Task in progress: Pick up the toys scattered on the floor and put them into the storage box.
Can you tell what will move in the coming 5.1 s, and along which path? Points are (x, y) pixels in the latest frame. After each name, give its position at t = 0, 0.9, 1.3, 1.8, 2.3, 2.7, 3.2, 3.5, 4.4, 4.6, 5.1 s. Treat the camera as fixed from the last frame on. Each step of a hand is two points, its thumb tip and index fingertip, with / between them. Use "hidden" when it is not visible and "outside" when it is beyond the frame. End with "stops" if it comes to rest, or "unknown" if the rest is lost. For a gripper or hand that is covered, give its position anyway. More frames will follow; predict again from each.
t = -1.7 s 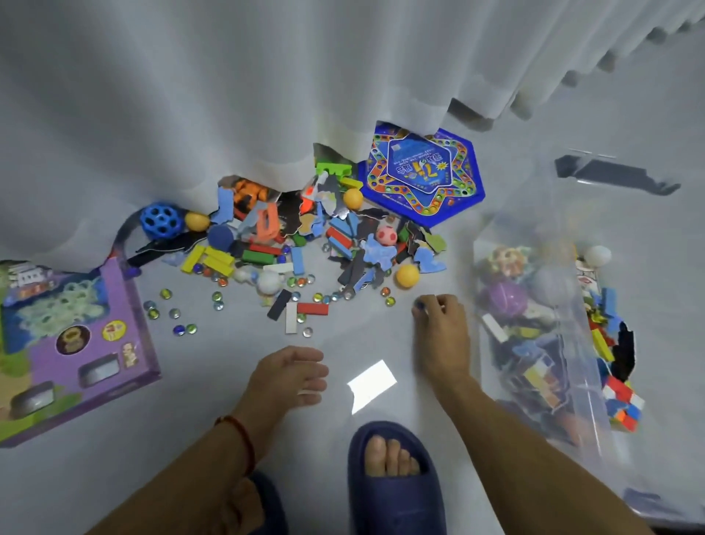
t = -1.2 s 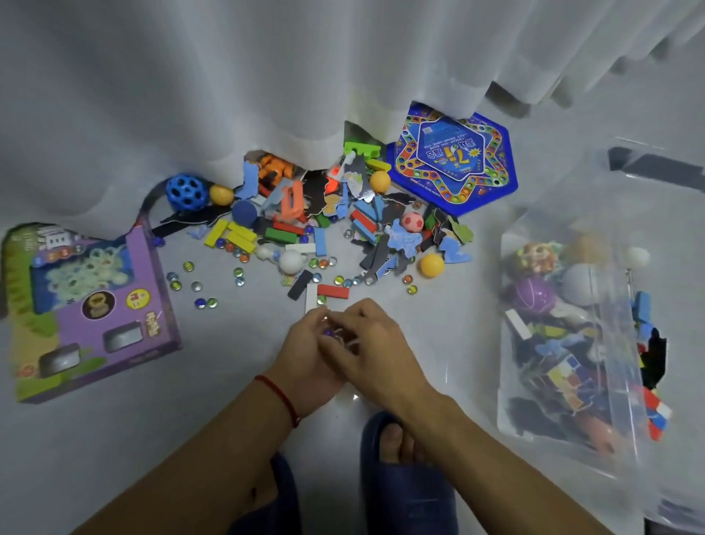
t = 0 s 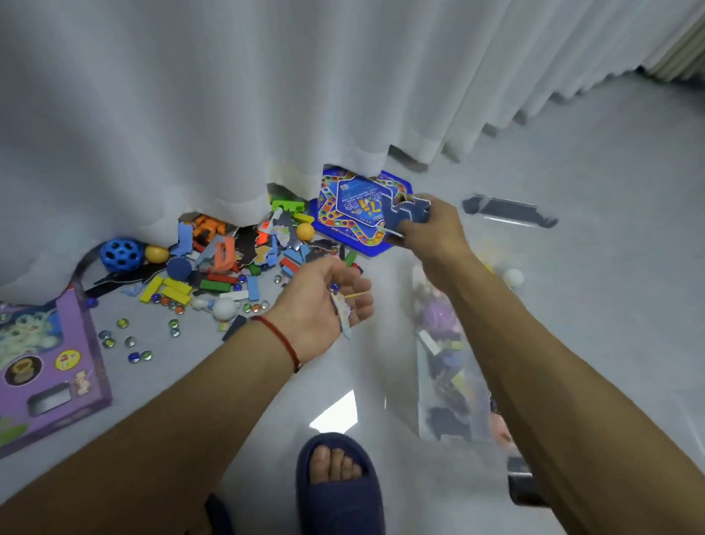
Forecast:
stack of blue and grey animal cutouts: (320, 284) (320, 284) (320, 284) (317, 278) (336, 252) (287, 340) (333, 305) (321, 311) (475, 385) (544, 419) hidden
left hand: (353, 271)/(364, 277) (242, 351)/(247, 350) (260, 358)/(263, 343) (264, 339)/(264, 320) (257, 331)/(254, 316) (250, 433)/(244, 409) (244, 397)/(244, 397) (250, 401)/(250, 405) (516, 361)/(526, 344) (393, 354)/(419, 348) (138, 321)/(146, 298)
right hand: (397, 228)/(399, 207) (361, 322)/(355, 315) (307, 311)/(349, 278) (301, 288)/(318, 259) (335, 266)/(347, 253) (291, 361)/(289, 334) (336, 325)/(339, 304) (328, 331)/(330, 317) (597, 365)/(581, 363) (528, 328)/(507, 331) (256, 303)/(250, 282)

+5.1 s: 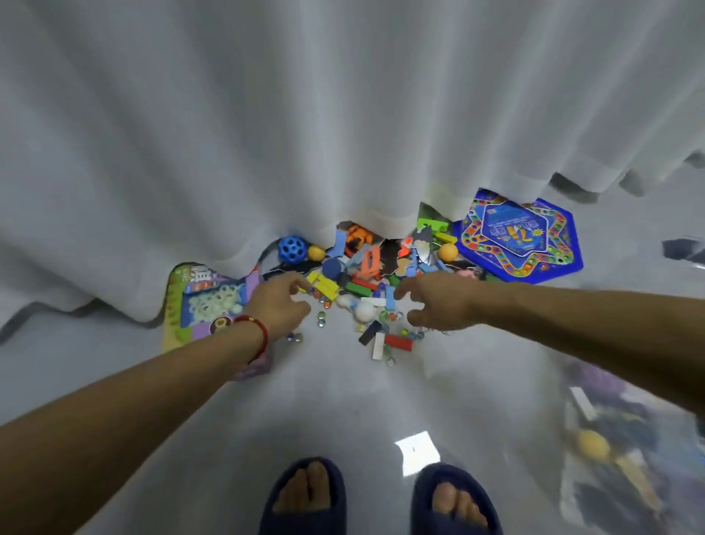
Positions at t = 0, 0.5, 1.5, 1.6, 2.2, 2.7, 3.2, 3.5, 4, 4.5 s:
blue ball with holes: (292, 249) (294, 242) (426, 288) (516, 293) outside stops
orange and grey toy with blue disc: (357, 261) (348, 263) (512, 252) (664, 275) hidden hidden hidden hidden hidden hidden
black dolphin-shaped cutout: (291, 270) (291, 270) (291, 270) (291, 270) (291, 270) (291, 270) (291, 270) (291, 270) (300, 268) (293, 251)
bunch of yellow blocks: (326, 287) (326, 287) (326, 287) (326, 287) (326, 287) (326, 287) (326, 287) (320, 289) (324, 283) (343, 251)
left hand: (305, 307)/(312, 289) (289, 264)/(299, 240) (456, 277)/(439, 269) (584, 292)/(557, 294) (527, 378)/(520, 371) (265, 336)/(265, 307) (273, 310)/(275, 283) (276, 290)/(286, 265) (288, 278)/(287, 270) (289, 262)/(288, 263)
right hand: (403, 313)/(396, 292) (372, 267)/(354, 246) (496, 251)/(490, 254) (648, 276)/(632, 278) outside (405, 321)/(402, 318) (327, 290)/(328, 273) (312, 296)/(319, 268) (316, 283)/(324, 265) (349, 262)/(342, 246)

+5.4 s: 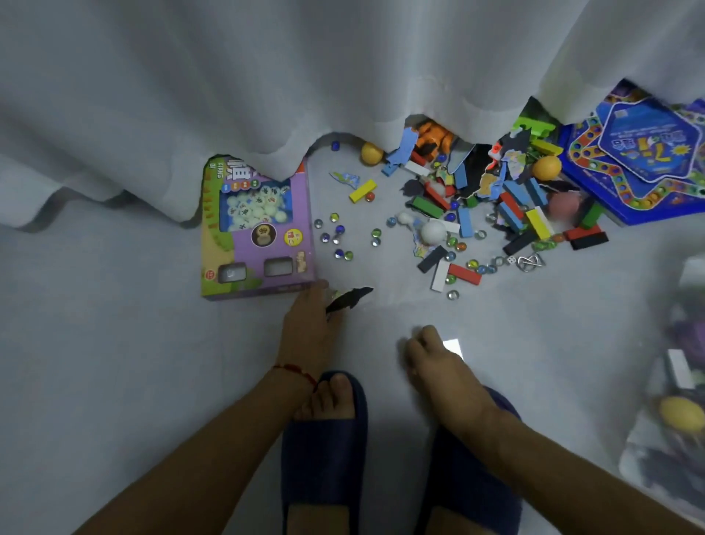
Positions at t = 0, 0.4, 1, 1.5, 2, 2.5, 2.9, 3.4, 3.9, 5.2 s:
orange toy tiger: (434, 138) (434, 138) (434, 138) (434, 138) (434, 138) (418, 148) (439, 145) (661, 148) outside outside
black dolphin-shaped cutout: (348, 299) (418, 283) hidden hidden hidden hidden hidden hidden hidden hidden
bunch of yellow blocks: (468, 283) (509, 368) outside stops
light blue flat cutout: (403, 147) (403, 147) (403, 147) (403, 147) (406, 144) (401, 152) (402, 152) (597, 159) outside hidden
left hand: (336, 309)/(325, 287) (422, 304)/(416, 306) outside (456, 231)/(476, 196) (392, 149)/(397, 125) (400, 165)/(397, 127) (399, 154)/(397, 138) (624, 167)/(618, 151) unknown
right hand: (411, 363)/(405, 349) (519, 335)/(515, 335) outside (682, 235)/(654, 233) (468, 125)/(459, 100) (421, 161)/(430, 130) (434, 151)/(442, 129) outside unknown

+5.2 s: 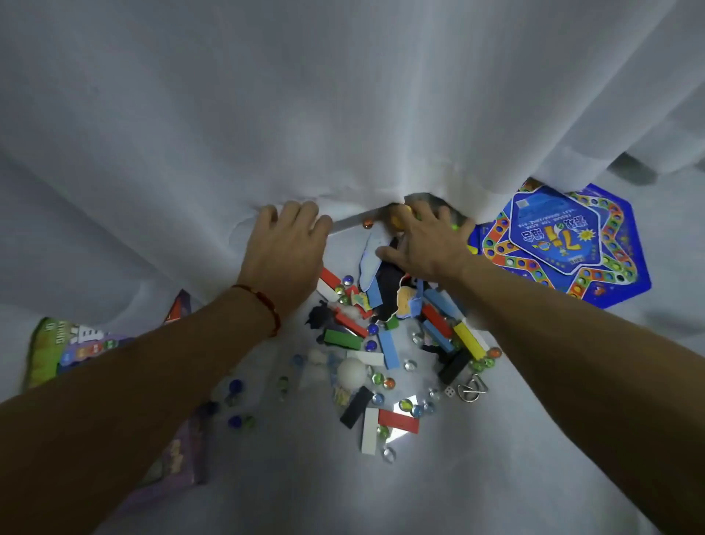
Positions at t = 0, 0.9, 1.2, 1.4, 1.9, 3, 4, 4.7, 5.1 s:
small white ball: (351, 374) (351, 374) (351, 374) (351, 374) (351, 374) hidden (462, 366) outside hidden
lime green toy gun: hidden (441, 264) (551, 240) outside outside stops
orange ping-pong ball: hidden (328, 251) (549, 296) hidden hidden hidden hidden hidden hidden
orange ping-pong ball: (401, 215) (455, 189) outside outside outside hidden hidden hidden hidden
left hand: (315, 244)/(317, 225) (328, 253)/(324, 238) (567, 276)/(555, 290) unknown
right hand: (378, 251)/(392, 211) (446, 199)/(446, 172) (689, 176)/(665, 171) outside unknown

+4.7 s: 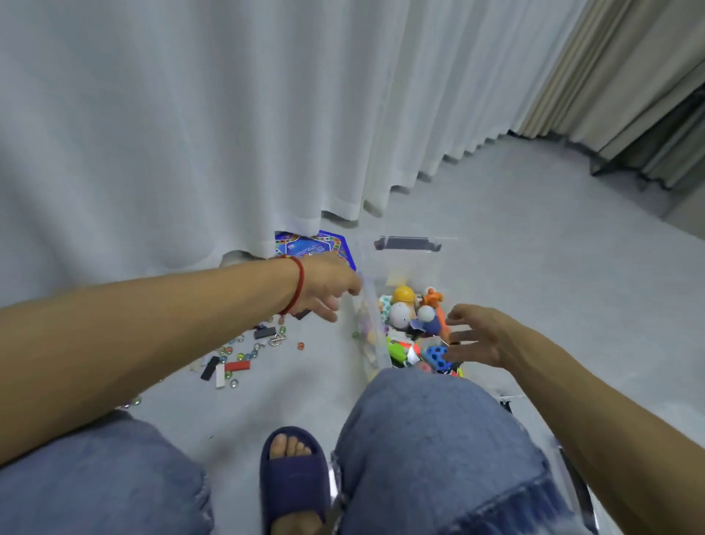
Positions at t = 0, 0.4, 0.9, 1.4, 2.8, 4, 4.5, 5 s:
large black cutout with blue pieces: (221, 295) (221, 295) (218, 300) (215, 305) (236, 257) hidden hidden hidden
left hand: (356, 289)/(354, 289) (156, 315)/(166, 313) (91, 361)/(97, 337) (146, 332)/(136, 318) (191, 293)/(185, 289) (152, 272)/(154, 265) (142, 313)/(153, 288) (105, 305)/(97, 288)
right hand: (447, 319)/(444, 325) (296, 300)/(294, 306) (184, 303)/(166, 283) (212, 324)/(193, 297) (233, 242)/(233, 243) (298, 271)/(292, 274) (257, 251)/(249, 246) (245, 261)/(245, 252)

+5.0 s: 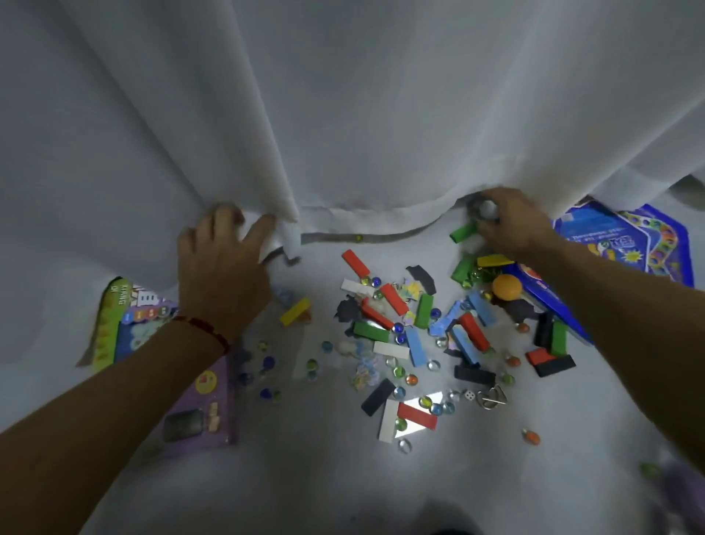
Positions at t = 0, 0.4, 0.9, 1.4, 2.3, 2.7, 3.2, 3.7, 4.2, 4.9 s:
yellow block: (295, 311) (295, 311) (295, 311) (295, 311) (300, 316) (340, 327) hidden hidden hidden hidden
bunch of red and white blocks: (356, 274) (356, 274) (352, 276) (366, 297) (357, 281) (480, 324) hidden hidden hidden hidden
left hand: (268, 251)/(265, 218) (249, 291)/(249, 255) (273, 289)/(284, 264) (282, 306)/(281, 304) (301, 316)/(287, 312) (341, 335)/(336, 314) unknown
right hand: (477, 225)/(479, 205) (411, 256)/(413, 234) (346, 283)/(351, 264) (372, 285)/(368, 282) (356, 277)/(361, 276) (463, 300)/(460, 308) unknown

